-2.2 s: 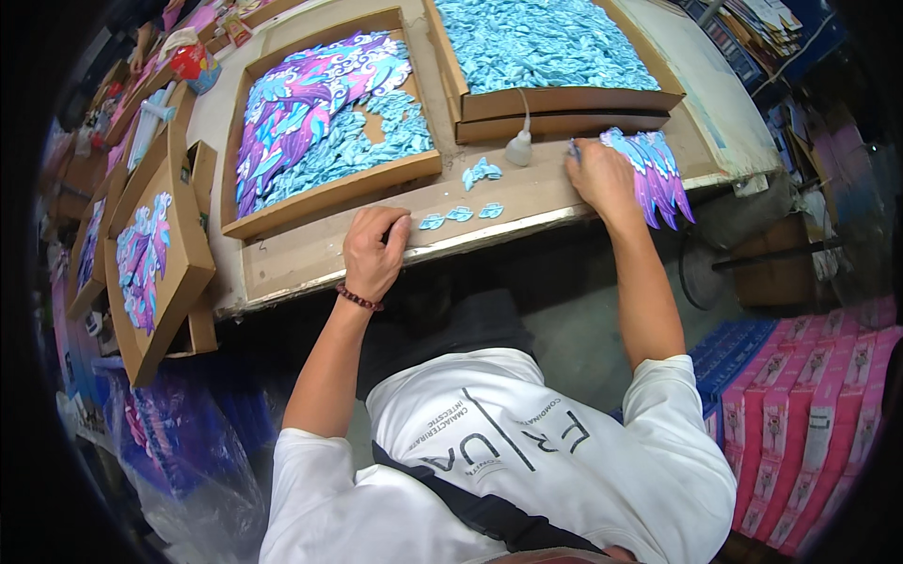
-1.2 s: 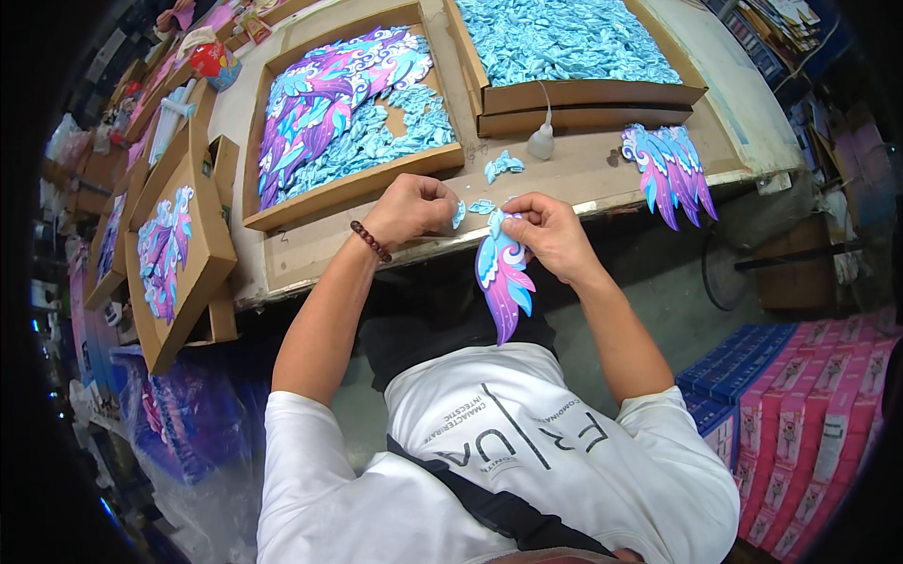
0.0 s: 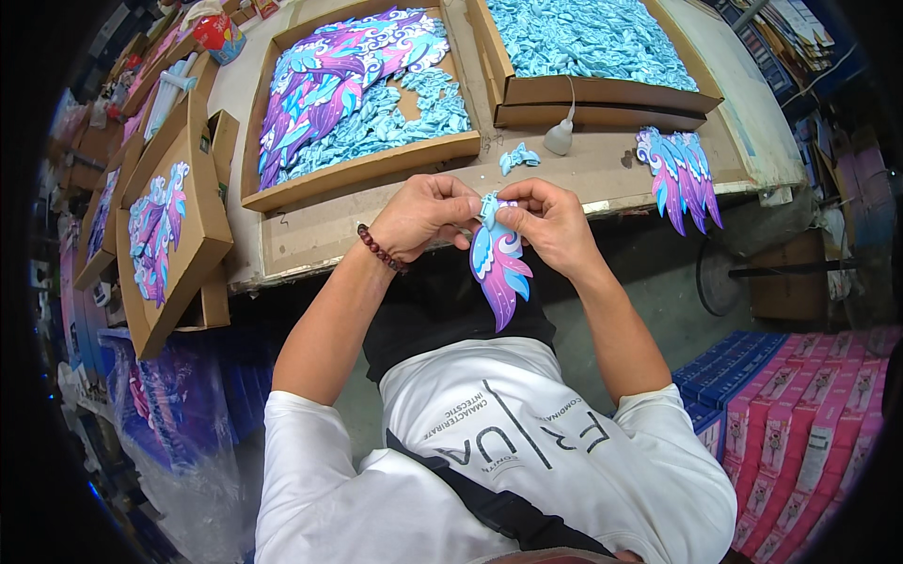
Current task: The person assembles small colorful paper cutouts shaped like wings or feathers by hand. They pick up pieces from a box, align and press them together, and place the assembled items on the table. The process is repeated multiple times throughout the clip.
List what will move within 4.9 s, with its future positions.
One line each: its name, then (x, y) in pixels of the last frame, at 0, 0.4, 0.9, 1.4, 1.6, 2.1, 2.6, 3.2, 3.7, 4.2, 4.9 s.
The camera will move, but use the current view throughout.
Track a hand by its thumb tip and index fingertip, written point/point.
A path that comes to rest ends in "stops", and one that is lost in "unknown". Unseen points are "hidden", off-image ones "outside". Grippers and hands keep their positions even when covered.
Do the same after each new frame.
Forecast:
purple and blue paper wing: (498, 264) (497, 264) (480, 265) (482, 257) (484, 254) hidden hidden hidden (218, 233) hidden hidden
purple and blue paper wing: (665, 180) (665, 180) (665, 180) (665, 180) (665, 180) (665, 180) (665, 180) (665, 180) (665, 180) (665, 180) (656, 157)
small light blue wing connector: (488, 207) (486, 210) (489, 207) (493, 216) (493, 216) (500, 222) (490, 245) (497, 261) hidden hidden hidden
left hand: (477, 202)/(476, 207) (476, 199)/(479, 207) (487, 224)/(483, 208) (489, 232)/(486, 213) (490, 232)/(484, 212) (492, 235)/(494, 223) (486, 261)/(482, 253) (496, 275)/(485, 272) (186, 209)/(192, 205) (358, 183)/(358, 172) (487, 199)/(484, 197)
right hand: (497, 212)/(497, 203) (496, 215)/(494, 205) (496, 215)/(495, 209) (497, 218)/(493, 212) (495, 218)/(495, 215) (503, 224)/(502, 221) (496, 242)/(489, 236) (490, 261)/(501, 255) (523, 224)/(510, 217) (591, 203)/(584, 199) (637, 156)/(667, 139)

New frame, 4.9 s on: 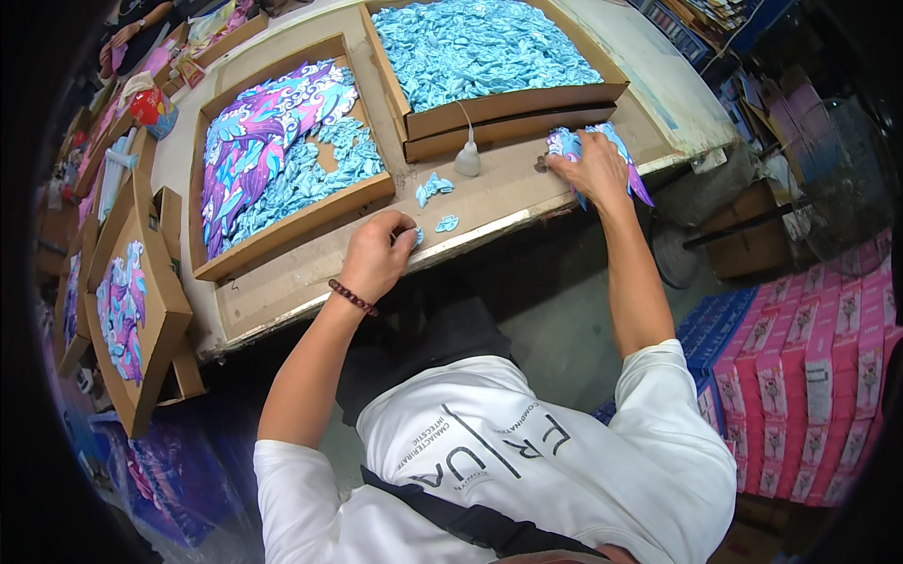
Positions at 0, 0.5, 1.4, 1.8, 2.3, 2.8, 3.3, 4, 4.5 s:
purple and blue paper wing: (573, 155) (570, 153) (472, 302) (473, 305) (468, 309) (461, 308) (451, 318) hidden hidden
small light blue wing connector: (418, 237) (407, 237) (442, 270) (446, 270) (447, 268) (447, 267) (449, 278) (458, 280) (461, 284)
left hand: (412, 233)/(409, 231) (402, 233)/(400, 238) (433, 266)/(435, 269) (432, 263)/(439, 268) (447, 280)/(440, 268) (444, 281)/(438, 267) (450, 292)/(446, 278) (460, 295)/(456, 285) (461, 300)/(455, 287)
right hand: (552, 159)/(581, 135) (577, 141)/(579, 134) (465, 265)/(462, 257) (465, 263)/(466, 257) (466, 263)/(467, 259) (463, 265)/(464, 260) (450, 279)/(452, 278) (461, 279)/(458, 275) (459, 286)/(459, 279)

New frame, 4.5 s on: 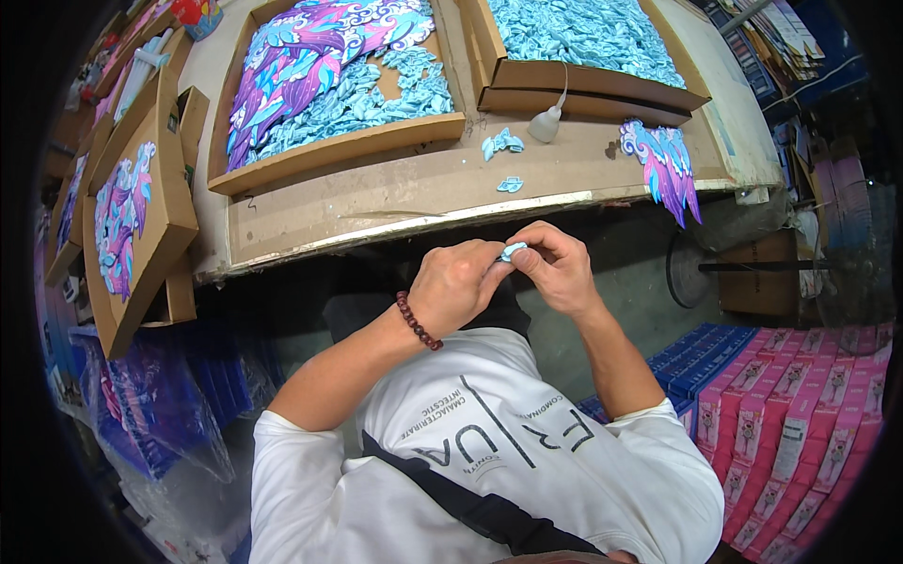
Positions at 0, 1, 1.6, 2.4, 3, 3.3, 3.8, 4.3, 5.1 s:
purple and blue paper wing: hidden hidden hidden hidden hidden (432, 297) (375, 262) (208, 198) hidden
small light blue wing connector: (512, 252) (506, 266) (505, 271) (502, 270) (491, 279) (432, 253) (339, 224) (162, 156) hidden
left hand: (508, 269)/(504, 253) (492, 273)/(491, 267) (495, 282)/(488, 276) (491, 285)/(491, 265) (485, 287)/(479, 276) (425, 264)/(432, 248) (336, 266)/(362, 224) (162, 188)/(182, 170) (468, 209)/(476, 199)
right hand: (511, 254)/(509, 246) (495, 276)/(507, 260) (493, 284)/(505, 263) (491, 289)/(502, 259) (475, 281)/(491, 266) (430, 271)/(438, 238) (401, 325)/(393, 285) (470, 282)/(473, 255) (597, 204)/(603, 194)

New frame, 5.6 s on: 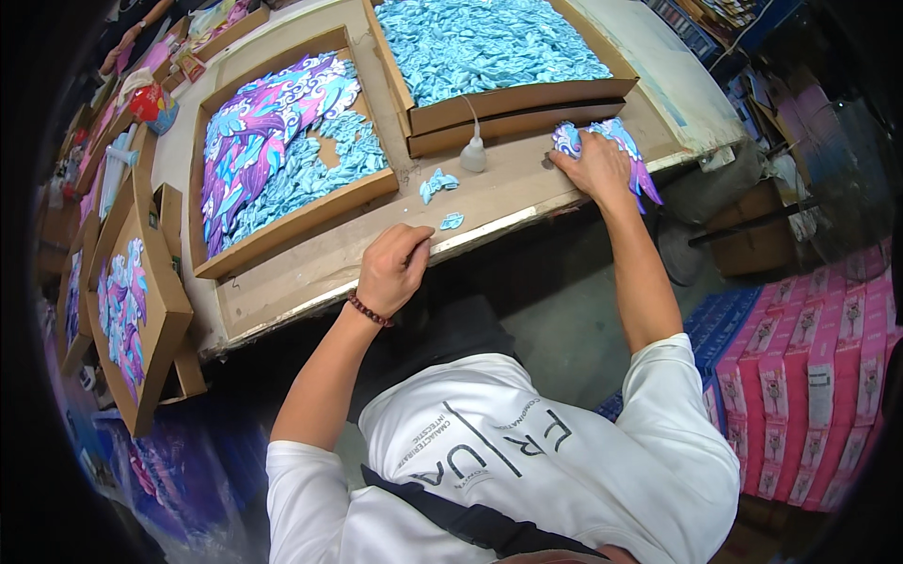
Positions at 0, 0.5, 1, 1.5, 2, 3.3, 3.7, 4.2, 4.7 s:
purple and blue paper wing: (581, 151) (575, 157) (575, 207) (492, 278) (488, 285) (468, 289) (463, 298) (482, 278) hidden
small light blue wing connector: (450, 221) (453, 220) (458, 221) (458, 234) (467, 238) (469, 244) (472, 256) stops
left hand: (425, 243)/(428, 234) (443, 216)/(442, 209) (450, 215)/(444, 219) (451, 227)/(449, 232) (455, 232)/(459, 237) (468, 262)/(466, 238) (471, 270)/(466, 246) (478, 274)/(471, 262) (482, 275)/(474, 264)
right hand: (556, 154)/(584, 139) (577, 133)/(582, 137) (595, 156)/(596, 131) (491, 222)/(482, 222) (481, 225)/(479, 228) (479, 241)/(476, 238) (476, 253)/(474, 252) (482, 256)/(476, 254) (484, 256)/(479, 252)

